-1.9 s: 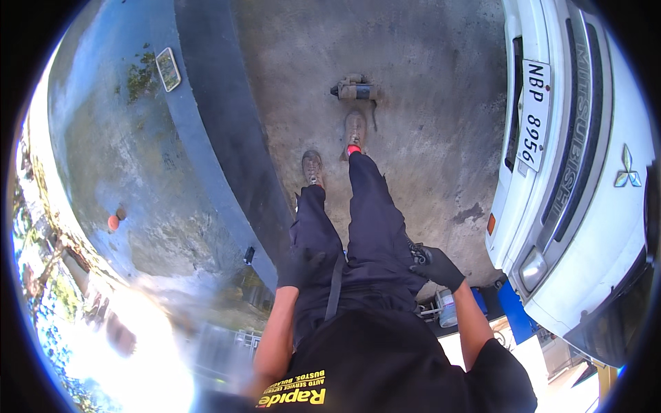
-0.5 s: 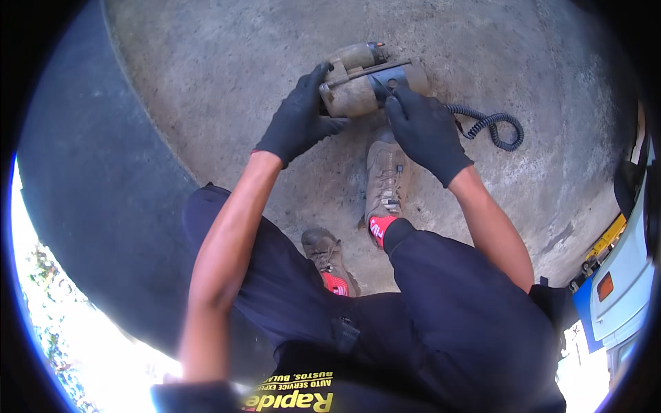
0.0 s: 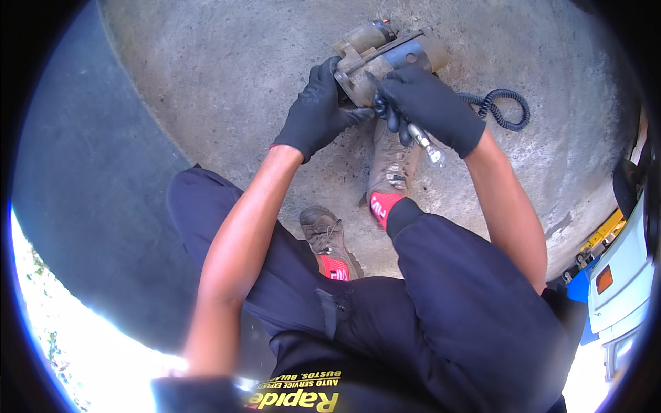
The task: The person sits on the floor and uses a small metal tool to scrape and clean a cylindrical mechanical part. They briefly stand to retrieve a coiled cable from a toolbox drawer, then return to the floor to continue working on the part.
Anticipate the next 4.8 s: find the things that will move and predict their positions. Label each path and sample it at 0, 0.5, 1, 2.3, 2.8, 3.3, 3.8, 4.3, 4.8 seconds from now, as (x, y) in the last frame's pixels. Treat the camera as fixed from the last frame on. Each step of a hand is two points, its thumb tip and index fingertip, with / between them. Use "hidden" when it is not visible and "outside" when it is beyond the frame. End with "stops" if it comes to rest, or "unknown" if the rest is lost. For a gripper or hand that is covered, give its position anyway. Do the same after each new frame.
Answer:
metal probe tool with coiled cable: (405, 119) (407, 126) (392, 113) (400, 106) (391, 105) (392, 106) (402, 92) (401, 93) (397, 97)
right hand: (385, 83)/(385, 107) (376, 88)/(379, 108) (382, 84)/(393, 79) (376, 86)/(384, 80) (374, 87)/(384, 87) (383, 92)/(389, 93) (400, 86)/(410, 89) (395, 95)/(403, 91) (394, 96)/(403, 94)

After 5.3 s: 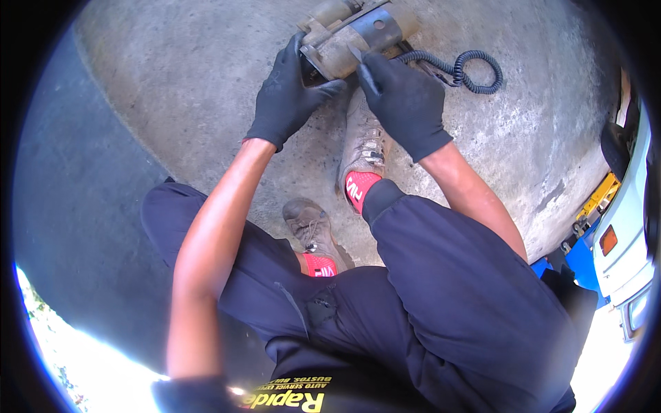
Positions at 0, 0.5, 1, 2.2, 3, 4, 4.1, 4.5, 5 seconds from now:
cylindrical metal starter motor: (353, 34) (352, 32) (351, 35) (353, 38) (353, 37) (354, 36) (354, 35) (352, 39) (302, 85)
metal probe tool with coiled cable: (368, 67) (361, 55) (372, 35) (414, 22) (412, 21) (412, 23) (417, 21) (410, 34) (385, 78)
left hand: (341, 85)/(302, 32) (342, 86)/(302, 32) (343, 85)/(302, 32) (339, 86)/(301, 32) (341, 86)/(302, 32) (344, 86)/(295, 29) (343, 80)/(290, 22) (338, 80)/(315, 36) (300, 125)/(256, 72)
right hand: (367, 68)/(375, 64) (358, 52)/(366, 53) (369, 37)/(372, 29) (415, 20)/(424, 23) (415, 17)/(424, 19) (414, 22)/(419, 24) (415, 20)/(422, 24) (406, 32)/(415, 40) (377, 72)/(375, 84)

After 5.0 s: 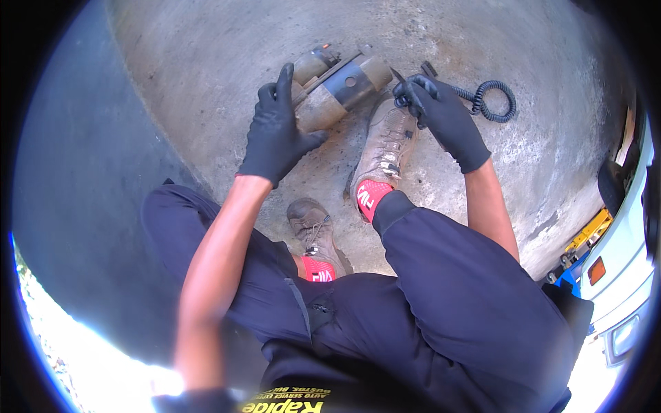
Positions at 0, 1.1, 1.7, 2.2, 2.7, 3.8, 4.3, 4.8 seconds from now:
metal probe tool with coiled cable: (411, 93) (393, 91) (377, 92) (382, 87) (380, 87) (392, 83) stops
right hand: (405, 86)/(400, 98) (378, 76)/(390, 84) (370, 82)/(384, 90) (368, 81)/(384, 89) (368, 79)/(385, 89) (377, 76)/(390, 85) stops

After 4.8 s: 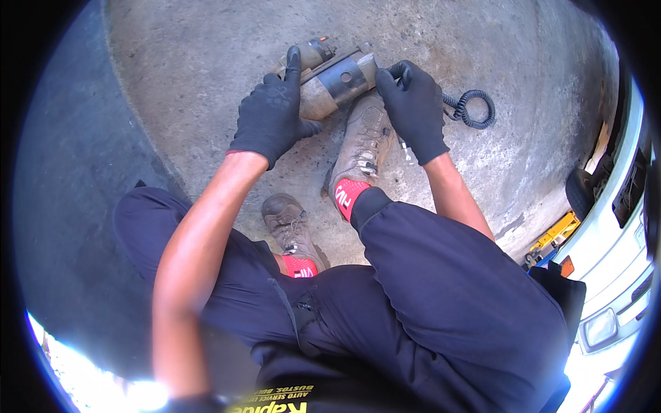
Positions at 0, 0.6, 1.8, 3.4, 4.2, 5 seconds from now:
metal probe tool with coiled cable: (387, 85) (376, 88) (377, 87) (384, 86) (375, 90) (398, 99)

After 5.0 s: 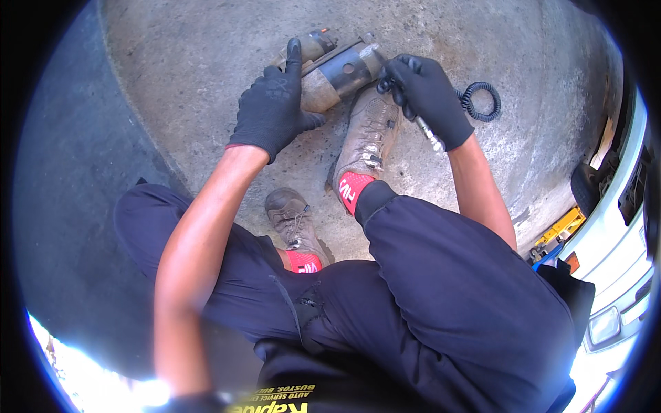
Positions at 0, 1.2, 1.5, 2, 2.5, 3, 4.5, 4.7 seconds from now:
metal probe tool with coiled cable: (404, 91) (396, 104) (404, 99) (404, 97) (407, 94) (406, 97) (402, 75) (398, 75)
right hand: (390, 65)/(387, 84) (382, 70)/(382, 92) (385, 67)/(386, 89) (382, 62)/(385, 87) (389, 62)/(389, 86) (388, 68)/(388, 87) (395, 64)/(403, 74) (393, 63)/(401, 74)

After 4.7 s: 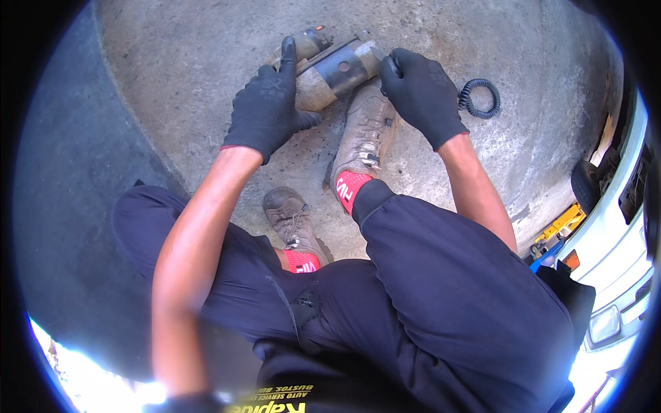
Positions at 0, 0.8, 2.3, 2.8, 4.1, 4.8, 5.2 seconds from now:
metal probe tool with coiled cable: (395, 72) (396, 74) (393, 78) (388, 81) (389, 79) (384, 81) (384, 79)
right hand: (389, 60)/(397, 71) (385, 65)/(389, 73) (387, 67)/(392, 74) (381, 74)/(388, 80) (386, 67)/(391, 75) (377, 75)/(384, 80) (376, 72)/(384, 81)

